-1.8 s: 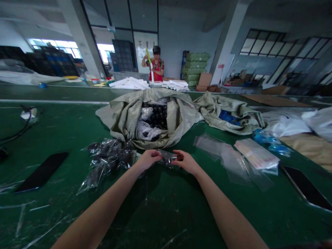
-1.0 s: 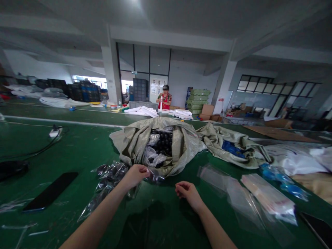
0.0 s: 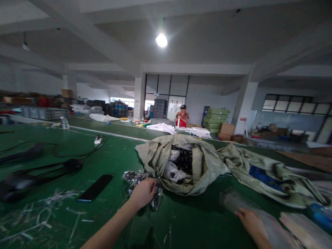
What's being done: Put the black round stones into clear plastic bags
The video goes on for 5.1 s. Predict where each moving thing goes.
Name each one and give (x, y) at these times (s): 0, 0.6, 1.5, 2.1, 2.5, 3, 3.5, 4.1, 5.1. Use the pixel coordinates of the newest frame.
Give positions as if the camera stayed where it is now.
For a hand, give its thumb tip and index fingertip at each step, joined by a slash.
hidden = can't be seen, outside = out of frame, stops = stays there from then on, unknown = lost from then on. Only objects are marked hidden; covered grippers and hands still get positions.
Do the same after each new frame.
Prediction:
clear plastic bag: (236, 203) (229, 192) (200, 196) (193, 193) (190, 192) (190, 187) (192, 191) (191, 193) (197, 192)
left hand: (155, 185)/(157, 186) (191, 195)/(192, 200) (193, 195)/(190, 198) (195, 197)/(193, 200) (190, 188)/(191, 197) (190, 182)/(186, 185) (190, 186)/(188, 188) (190, 186)/(187, 188) (195, 203)/(194, 186)
right hand: (238, 213)/(237, 215) (232, 200)/(227, 196) (241, 208)/(238, 207) (191, 188)/(192, 193) (191, 191)/(193, 191) (193, 195)/(191, 185) (196, 197)/(197, 199) (192, 202)/(192, 200) (203, 194)/(200, 196)

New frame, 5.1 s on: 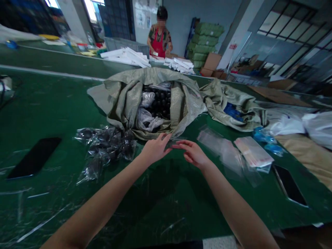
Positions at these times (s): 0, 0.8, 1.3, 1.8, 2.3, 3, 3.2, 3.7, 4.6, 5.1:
clear plastic bag: (174, 144) (181, 144) (187, 145) (187, 142) (175, 145) (173, 146) (172, 145) (168, 143) (166, 139) (162, 145)
black round stone: hidden hidden (163, 104) (165, 128) (161, 139) (163, 141) (163, 138) (160, 129) (166, 143) (186, 135)
left hand: (171, 151)/(171, 134) (158, 119)/(157, 114) (166, 110)/(164, 101) (173, 131)/(171, 131) (174, 143)/(163, 144) (170, 143)/(166, 145) (169, 141)/(166, 143) (167, 126)/(166, 127) (168, 129)/(170, 132) (167, 133)/(160, 140)
right hand: (180, 144)/(177, 144) (183, 154)/(179, 151) (185, 153)/(182, 150) (186, 154)/(184, 150) (174, 157)/(172, 154) (172, 162)/(170, 160) (173, 160)/(171, 158) (172, 155)/(167, 151) (166, 150)/(172, 146) (187, 141)/(187, 134)

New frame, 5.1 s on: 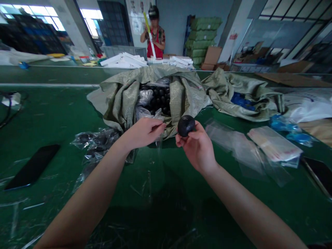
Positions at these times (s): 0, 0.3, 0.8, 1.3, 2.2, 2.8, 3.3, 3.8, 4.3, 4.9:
clear plastic bag: (160, 142) (166, 137) (166, 137) (164, 139) (163, 138) (162, 139) (162, 139) (166, 137) (168, 137) (169, 136)
black round stone: (186, 126) (187, 125) (181, 128) (184, 129) (180, 135) (176, 139) (173, 140) (178, 131) (178, 143) (174, 137)
left hand: (165, 127)/(157, 135) (168, 136)/(170, 141) (168, 137)/(167, 143) (168, 136)/(170, 139) (171, 137)/(168, 130) (170, 135)/(166, 128) (170, 131)/(166, 128) (170, 130)/(167, 132) (166, 129)/(167, 131) (166, 129)/(165, 132)
right hand: (188, 133)/(188, 125) (180, 133)/(189, 121) (175, 139)/(184, 122) (179, 139)/(186, 123) (173, 146)/(183, 126) (171, 150)/(174, 132) (169, 149)/(173, 133) (172, 139)/(182, 128) (172, 149)/(180, 135) (171, 144)/(176, 131)

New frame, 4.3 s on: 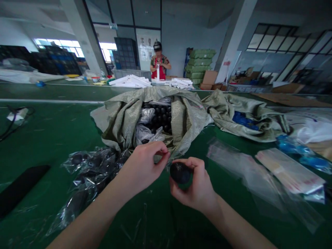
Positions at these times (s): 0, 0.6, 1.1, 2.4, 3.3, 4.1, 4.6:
clear plastic bag: (169, 165) (170, 163) (170, 165) (173, 162) (176, 168) (168, 169) (172, 177)
black round stone: (180, 172) (175, 164) (174, 165) (174, 161) (177, 171) (169, 170) (172, 182)
left hand: (167, 155)/(168, 157) (167, 154)/(166, 158) (169, 155)/(166, 160) (168, 157)/(168, 161) (174, 161)/(176, 164) (169, 154)/(170, 157) (172, 164)/(170, 167)
right hand: (173, 179)/(183, 163) (172, 172)/(179, 157) (172, 173)/(175, 158) (172, 167)/(177, 160) (171, 170)/(173, 168) (177, 179)/(176, 178) (179, 186)/(178, 188)

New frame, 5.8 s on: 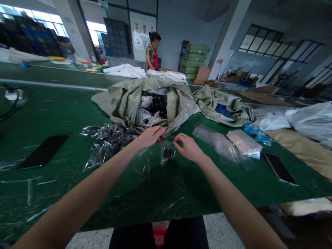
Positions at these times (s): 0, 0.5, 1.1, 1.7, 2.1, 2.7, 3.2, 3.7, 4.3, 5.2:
clear plastic bag: (168, 151) (169, 151) (170, 152) (170, 152) (170, 152) (171, 150) (168, 147) (167, 146) (165, 146) (162, 143)
black round stone: (168, 153) (169, 153) (170, 153) (170, 153) (169, 153) (170, 153) (167, 152) (166, 150) (164, 149) (162, 147)
left hand: (166, 130)/(164, 135) (167, 150)/(167, 145) (153, 152)/(161, 143) (144, 154)/(155, 143) (170, 148)/(171, 148) (170, 146)/(167, 147) (165, 144)/(162, 146) (162, 143)/(159, 144) (159, 142)/(156, 143) (156, 139)/(154, 141)
right hand: (175, 143)/(175, 144) (175, 142)/(174, 144) (176, 143)/(175, 144) (176, 143)/(176, 144) (176, 142)/(176, 142) (178, 144)/(178, 144) (177, 139)/(177, 141) (179, 137)/(179, 140) (172, 141)/(172, 144) (170, 149)/(169, 147)

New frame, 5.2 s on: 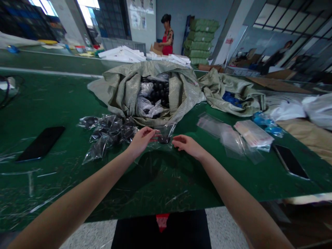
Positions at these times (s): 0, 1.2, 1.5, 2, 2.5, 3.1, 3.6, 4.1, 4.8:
clear plastic bag: (164, 136) (169, 141) (172, 140) (172, 141) (172, 141) (172, 142) (170, 141) (172, 139) (170, 138)
black round stone: (163, 139) (169, 143) (171, 142) (172, 143) (173, 144) (171, 144) (171, 143) stops
left hand: (157, 131)/(155, 133) (174, 131)/(175, 129) (175, 130)/(174, 131) (172, 128)/(172, 130) (168, 123)/(168, 123) (174, 131)/(174, 129) (161, 116)/(162, 118) (149, 124)/(148, 123) (164, 132)/(163, 132)
right hand: (172, 142)/(172, 140) (174, 131)/(172, 131) (175, 132)/(171, 131) (175, 133)/(171, 132) (176, 133)/(173, 132) (176, 133)/(172, 132) (177, 131)/(175, 131) (181, 128)/(180, 129) (178, 131)/(178, 131)

